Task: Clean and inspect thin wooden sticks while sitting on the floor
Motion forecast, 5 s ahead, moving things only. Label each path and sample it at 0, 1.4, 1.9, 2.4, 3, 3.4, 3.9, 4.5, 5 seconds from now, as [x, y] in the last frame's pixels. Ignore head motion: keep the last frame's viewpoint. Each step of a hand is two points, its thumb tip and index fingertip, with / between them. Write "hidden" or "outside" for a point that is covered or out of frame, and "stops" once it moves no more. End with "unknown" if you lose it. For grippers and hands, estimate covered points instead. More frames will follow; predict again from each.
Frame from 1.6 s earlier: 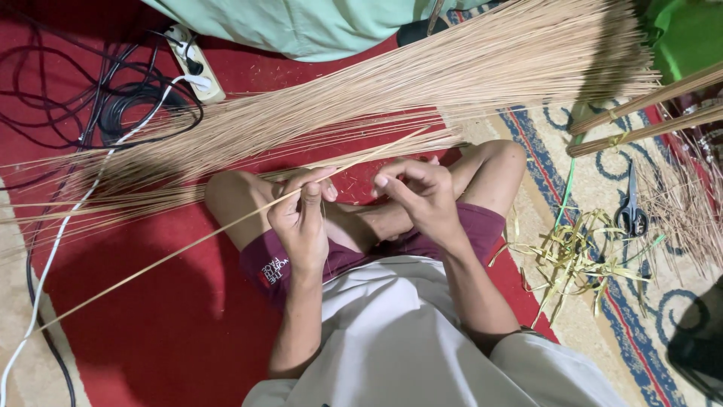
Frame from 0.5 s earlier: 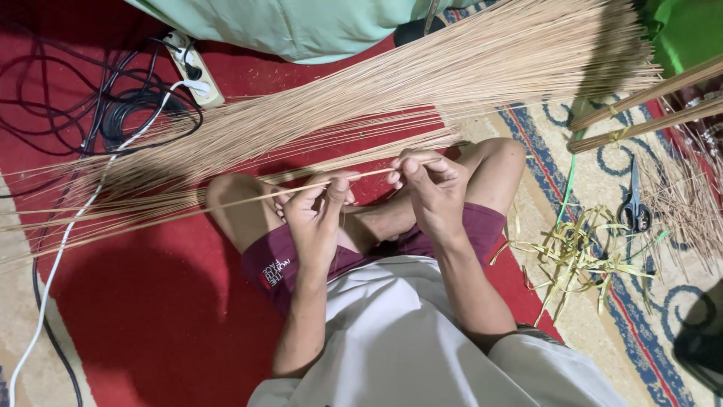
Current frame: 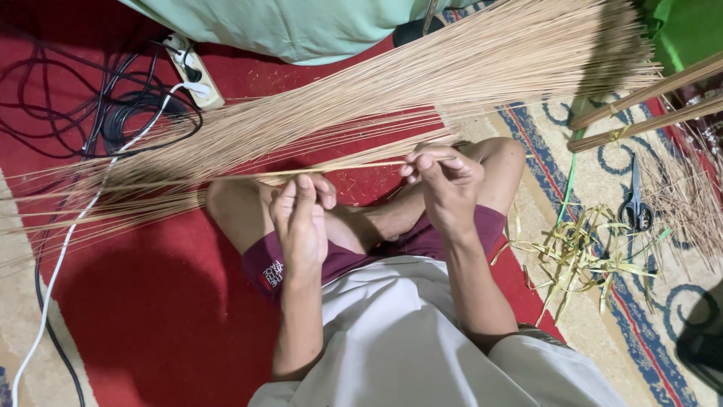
thin wooden stick: [220, 179] [248, 194] [243, 169] [245, 161] [244, 169] [248, 166] [242, 184] [243, 207] [246, 233]
left hand: [301, 175]/[328, 189] [346, 172]/[359, 182] [334, 171]/[334, 158] [339, 164]/[354, 172] [345, 171]/[348, 168] [322, 163]/[330, 165] [313, 168]/[341, 163] [346, 180]/[369, 175] [351, 181]/[369, 176]
right hand: [420, 157]/[414, 159] [473, 132]/[465, 143] [481, 129]/[473, 140] [476, 133]/[468, 140] [485, 132]/[477, 144] [485, 133]/[477, 144] [460, 138]/[453, 146] [384, 172]/[381, 171] [386, 166]/[382, 173]

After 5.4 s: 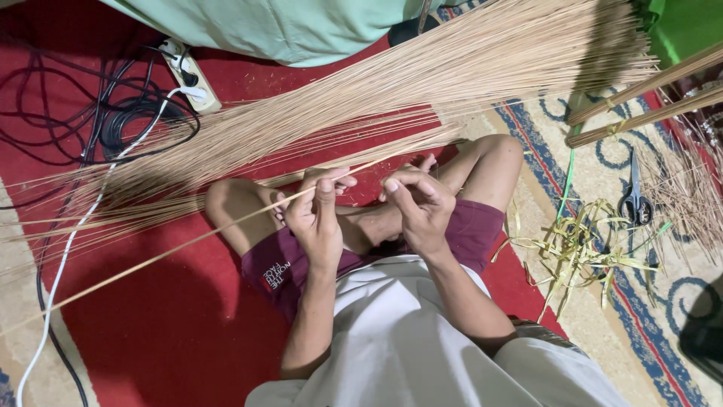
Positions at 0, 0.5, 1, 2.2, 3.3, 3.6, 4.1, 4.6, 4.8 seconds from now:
thin wooden stick: [226, 226] [232, 218] [240, 204] [242, 179] [246, 168] [240, 201] [228, 185] [214, 197] [212, 197]
left hand: [326, 179]/[347, 170] [334, 174]/[343, 167] [360, 173]/[371, 177] [334, 166]/[339, 170] [315, 166]/[321, 186] [341, 171]/[354, 152] [290, 170]/[314, 169] [354, 164]/[371, 161] [355, 164]/[369, 162]
right hand: [385, 178]/[382, 186] [417, 144]/[405, 143] [411, 154]/[403, 157] [453, 131]/[447, 138] [461, 132]/[453, 141] [432, 144]/[422, 147] [428, 157]/[409, 128] [387, 161]/[381, 165] [373, 162]/[371, 171]

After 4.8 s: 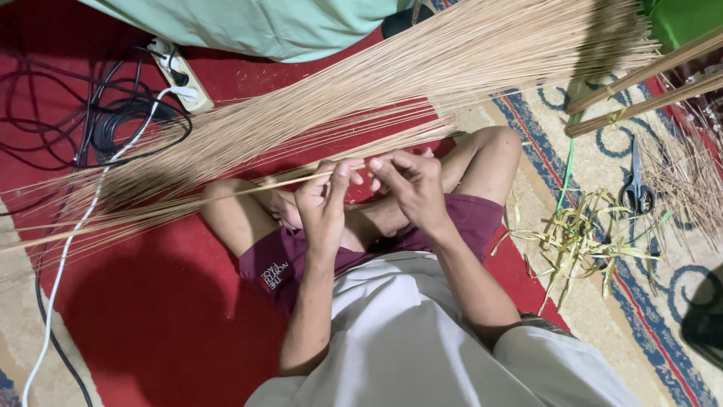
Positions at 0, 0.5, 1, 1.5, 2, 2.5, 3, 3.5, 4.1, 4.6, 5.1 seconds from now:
thin wooden stick: [203, 202] [238, 170] hidden hidden hidden hidden hidden hidden hidden hidden hidden
thin wooden stick: hidden hidden hidden hidden [355, 115] [351, 115] [351, 132] [407, 80] [352, 55] [332, 153] [318, 160]
left hand: [348, 164]/[363, 161] [264, 159]/[280, 162] [286, 168]/[288, 176] [290, 156]/[291, 158] [287, 150]/[291, 153] [244, 132]/[266, 130] [250, 159]/[277, 151] [203, 186]/[231, 176] [165, 221]/[198, 215] [209, 217]/[244, 202] [195, 210]/[227, 196]
right hand: [368, 161]/[366, 170] [455, 110]/[459, 119] [459, 114]/[462, 119] [387, 121]/[389, 133] [385, 97]/[386, 103] [425, 86]/[422, 95] [376, 111]/[367, 125] [316, 135]/[309, 141] [291, 146]/[285, 160] [272, 185]/[271, 198] [335, 144]/[317, 153]

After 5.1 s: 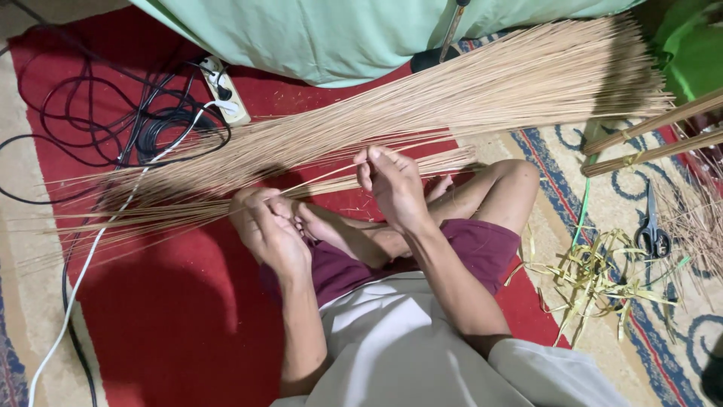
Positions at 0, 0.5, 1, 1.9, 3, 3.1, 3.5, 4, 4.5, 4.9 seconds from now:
thin wooden stick: [356, 165] [369, 166] [374, 171] [369, 180] [339, 186] [318, 189] [281, 198] [259, 201] [244, 207] [240, 199]
left hand: [241, 200]/[269, 191] [272, 186]/[299, 194] [265, 198]/[298, 197] [288, 190]/[318, 191] [306, 183]/[331, 186] [287, 185]/[320, 186] [303, 186]/[332, 191] [325, 184]/[352, 189] [310, 191]/[329, 187] [303, 189]/[323, 187]
right hand: [374, 151]/[356, 158] [339, 173]/[332, 187] [341, 175]/[330, 191] [380, 172]/[372, 149] [392, 163]/[386, 149] [415, 153]/[403, 140] [420, 159]/[410, 148] [400, 170]/[390, 165] [419, 175]/[407, 175] [406, 182]/[398, 178]

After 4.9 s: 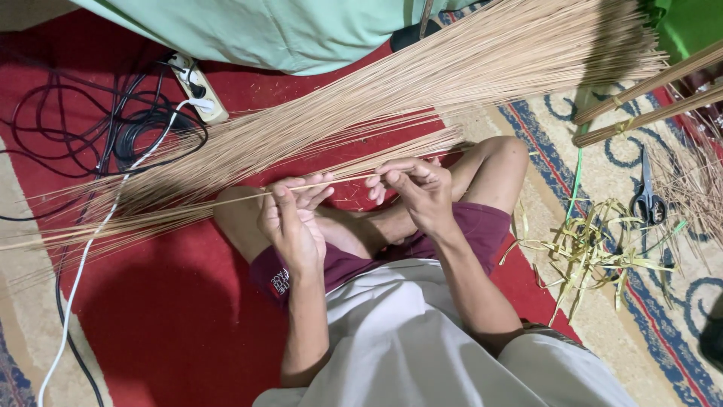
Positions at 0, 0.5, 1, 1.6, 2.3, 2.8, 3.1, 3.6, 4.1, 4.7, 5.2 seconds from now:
thin wooden stick: [209, 205] [209, 206] [220, 189] [254, 189] hidden hidden hidden hidden hidden hidden hidden
thin wooden stick: hidden hidden hidden hidden [350, 140] [347, 131] [351, 127] [356, 130] [349, 151] [340, 163] [345, 170]
left hand: [276, 188]/[298, 184] [270, 187]/[292, 183] [259, 170]/[275, 163] [186, 195]/[194, 204] [186, 208]/[201, 218] [259, 159]/[264, 153] [238, 155]/[268, 157] [252, 189]/[285, 186] [253, 203]/[292, 202] [227, 214]/[247, 200] [235, 205]/[265, 196]
right hand: [381, 173]/[374, 169] [383, 179]/[369, 167] [413, 129]/[414, 145] [460, 127]/[471, 126] [377, 133]/[382, 134] [396, 120]/[394, 113] [407, 116]/[423, 102] [351, 146]/[341, 147] [302, 180]/[287, 172] [329, 165]/[313, 177] [337, 166]/[332, 181]

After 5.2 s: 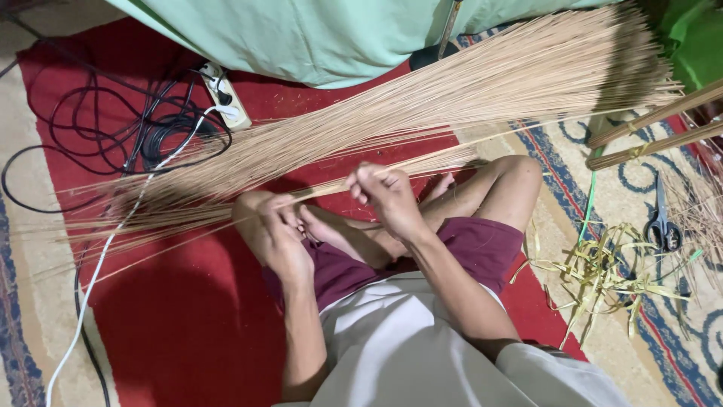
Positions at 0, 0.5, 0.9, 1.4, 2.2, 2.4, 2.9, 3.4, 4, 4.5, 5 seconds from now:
thin wooden stick: [367, 176] [359, 196] [356, 193] [381, 180] [363, 188] [342, 194] [298, 200] [267, 211] [251, 219] [244, 217] [245, 216]
left hand: [261, 205]/[289, 198] [283, 206]/[313, 206] [279, 207]/[310, 204] [246, 208]/[275, 202] [292, 193]/[324, 200] [294, 196]/[324, 198] [290, 194]/[321, 196] [320, 191]/[349, 200] [311, 201]/[334, 197] [294, 204]/[313, 200] [287, 203]/[307, 200]
right hand: [360, 172]/[354, 187] [360, 183]/[349, 200] [374, 180]/[364, 193] [400, 164]/[396, 142] [405, 168]/[400, 150] [398, 170]/[391, 154] [409, 164]/[402, 151] [402, 173]/[390, 170] [396, 188]/[386, 193] [410, 194]/[393, 196] [443, 180]/[422, 192]

